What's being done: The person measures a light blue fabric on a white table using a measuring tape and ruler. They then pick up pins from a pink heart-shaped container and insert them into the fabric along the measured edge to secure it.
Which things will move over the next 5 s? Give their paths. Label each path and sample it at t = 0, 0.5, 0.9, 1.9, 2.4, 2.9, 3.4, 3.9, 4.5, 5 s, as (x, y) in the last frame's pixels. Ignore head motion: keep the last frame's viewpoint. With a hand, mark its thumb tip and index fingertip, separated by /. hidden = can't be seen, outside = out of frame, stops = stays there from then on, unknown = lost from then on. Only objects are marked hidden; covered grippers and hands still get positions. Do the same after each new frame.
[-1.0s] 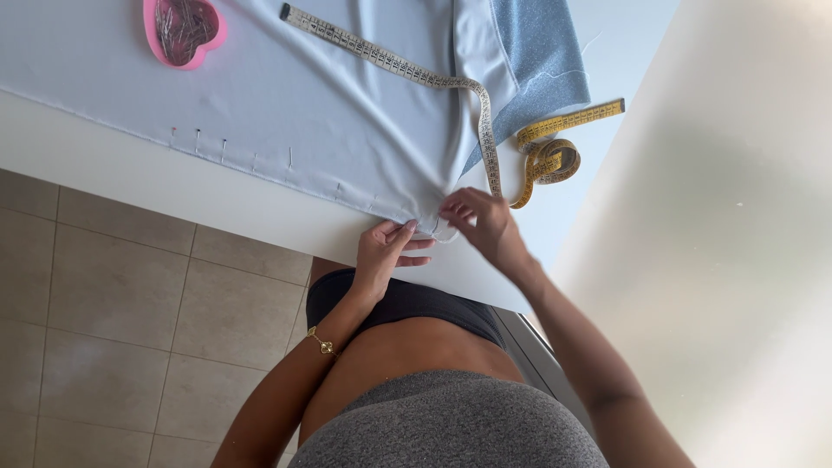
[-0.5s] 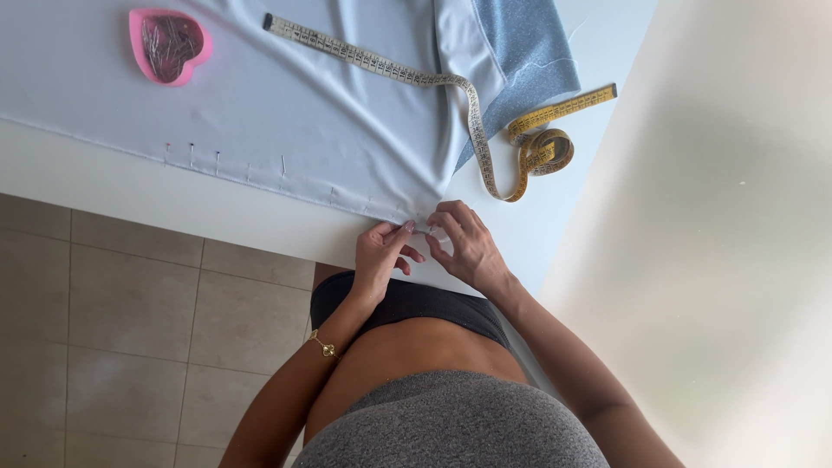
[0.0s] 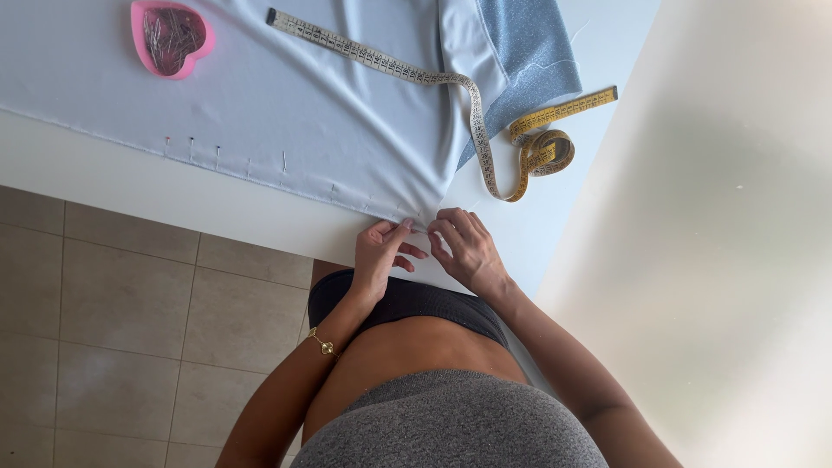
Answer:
light blue fabric: (318, 99) (302, 86) (277, 38) outside outside outside outside (322, 87) stops
sewing pin: hidden hidden hidden hidden hidden (179, 14) (328, 121) (443, 205) (439, 214) (435, 219)
left hand: (412, 222)/(416, 226) (424, 227)/(420, 229) (426, 226)/(423, 232) (430, 225)/(432, 226) (431, 222)/(432, 225) (431, 222)/(432, 224) (433, 217)/(428, 230) (433, 220)/(430, 224) stops
right hand: (433, 231)/(430, 231) (412, 195)/(415, 188) (236, 79)/(234, 73) (193, 37)/(180, 29) (187, 29)/(167, 23) (185, 13)/(170, 9) (230, 37)/(213, 15) (441, 200)/(443, 196) (439, 207)/(440, 207) (440, 212)/(444, 210)

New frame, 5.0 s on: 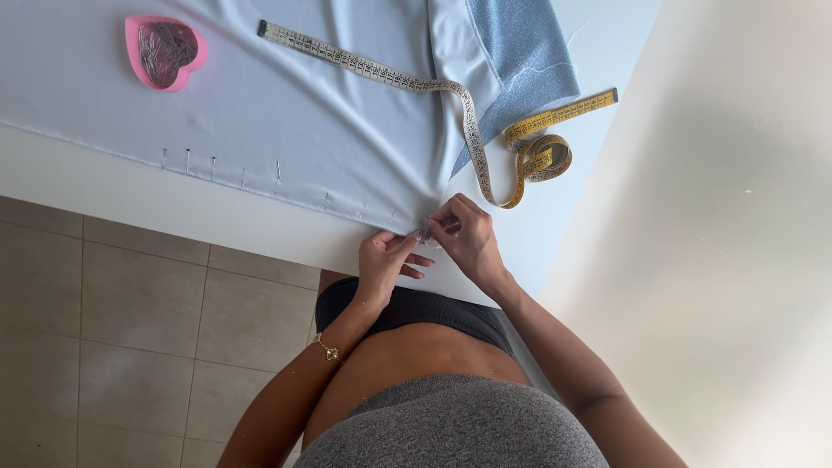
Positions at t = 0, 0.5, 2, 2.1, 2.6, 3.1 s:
yellow and white measuring tape: (523, 161) (523, 161) (525, 149) (523, 148) outside outside
light blue fabric: (312, 101) (310, 97) (275, 66) (267, 63) outside outside
left hand: (421, 235)/(420, 235) (423, 235)/(419, 234) (422, 233)/(425, 235) (421, 233)/(424, 235) (421, 226)/(431, 232) (432, 235)/(438, 248)
right hand: (430, 224)/(434, 222) (428, 227)/(430, 225) (484, 175)/(540, 107) (496, 160)/(540, 101) outside outside

